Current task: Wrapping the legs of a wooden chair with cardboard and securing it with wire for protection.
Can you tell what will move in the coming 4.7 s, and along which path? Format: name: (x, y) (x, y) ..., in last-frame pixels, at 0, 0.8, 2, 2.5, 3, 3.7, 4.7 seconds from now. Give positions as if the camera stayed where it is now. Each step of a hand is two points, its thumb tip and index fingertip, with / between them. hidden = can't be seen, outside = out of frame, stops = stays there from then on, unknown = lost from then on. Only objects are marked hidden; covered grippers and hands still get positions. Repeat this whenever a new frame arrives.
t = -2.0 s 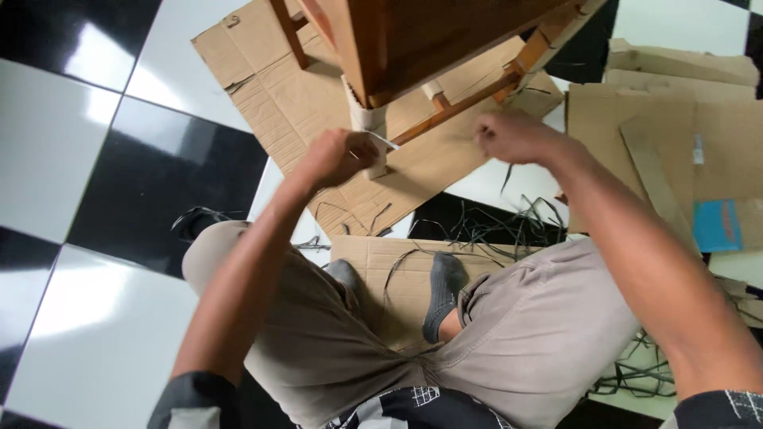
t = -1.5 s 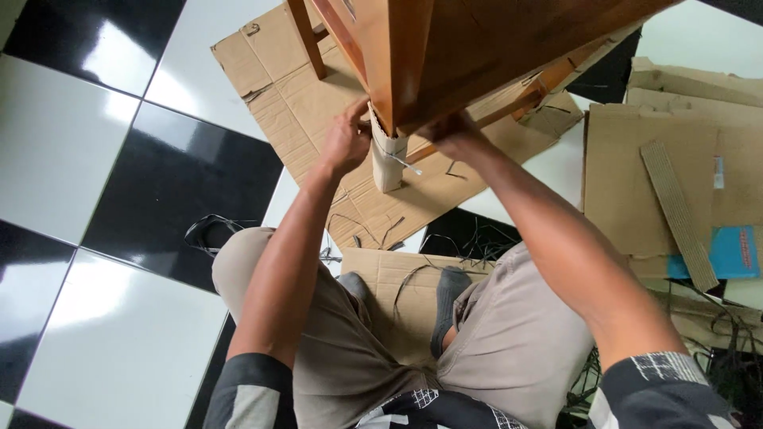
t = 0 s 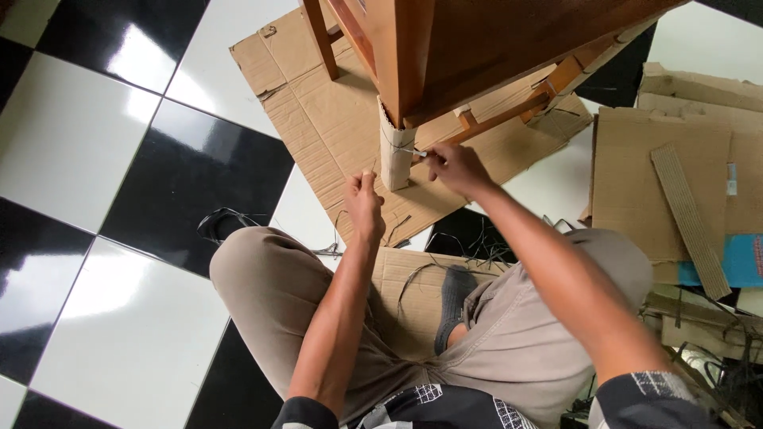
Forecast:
thin black tying wire: (399, 149) (405, 162) (405, 166) (402, 164) (403, 166) (401, 162) (405, 159)
left hand: (368, 170)/(371, 173) (408, 162)/(409, 164) (408, 180)/(409, 175) (400, 172)/(399, 171) (401, 167)/(402, 177) (400, 172)/(399, 175) (407, 168)/(408, 158)
right hand: (427, 162)/(427, 167) (412, 189)/(409, 191) (405, 165)/(405, 164) (411, 181)/(412, 183) (406, 183)/(411, 175) (415, 175)/(402, 167) (411, 171)/(408, 168)

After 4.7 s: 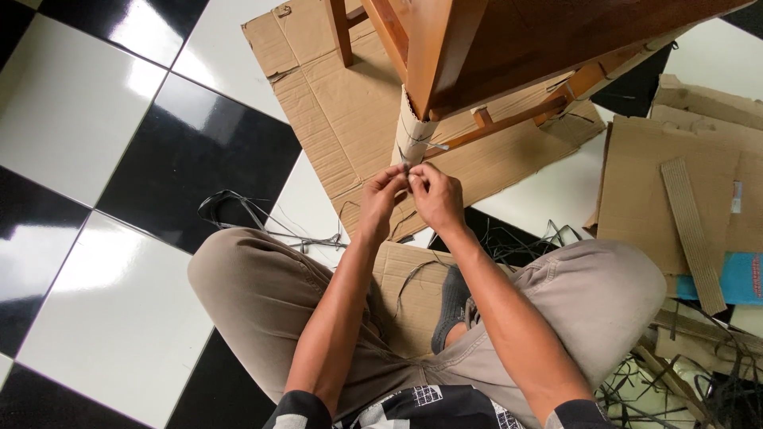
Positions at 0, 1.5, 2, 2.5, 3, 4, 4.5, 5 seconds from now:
left hand: (408, 176)/(409, 165) (384, 155)/(385, 157) (388, 169)/(388, 170) (404, 179)/(404, 179) (411, 184)/(410, 184) (386, 174)/(390, 166) (407, 160)/(406, 167) (404, 163)/(405, 171)
right hand: (412, 178)/(409, 175) (409, 163)/(410, 184) (422, 169)/(426, 185) (412, 180)/(411, 189) (397, 175)/(409, 177) (409, 174)/(405, 172) stops

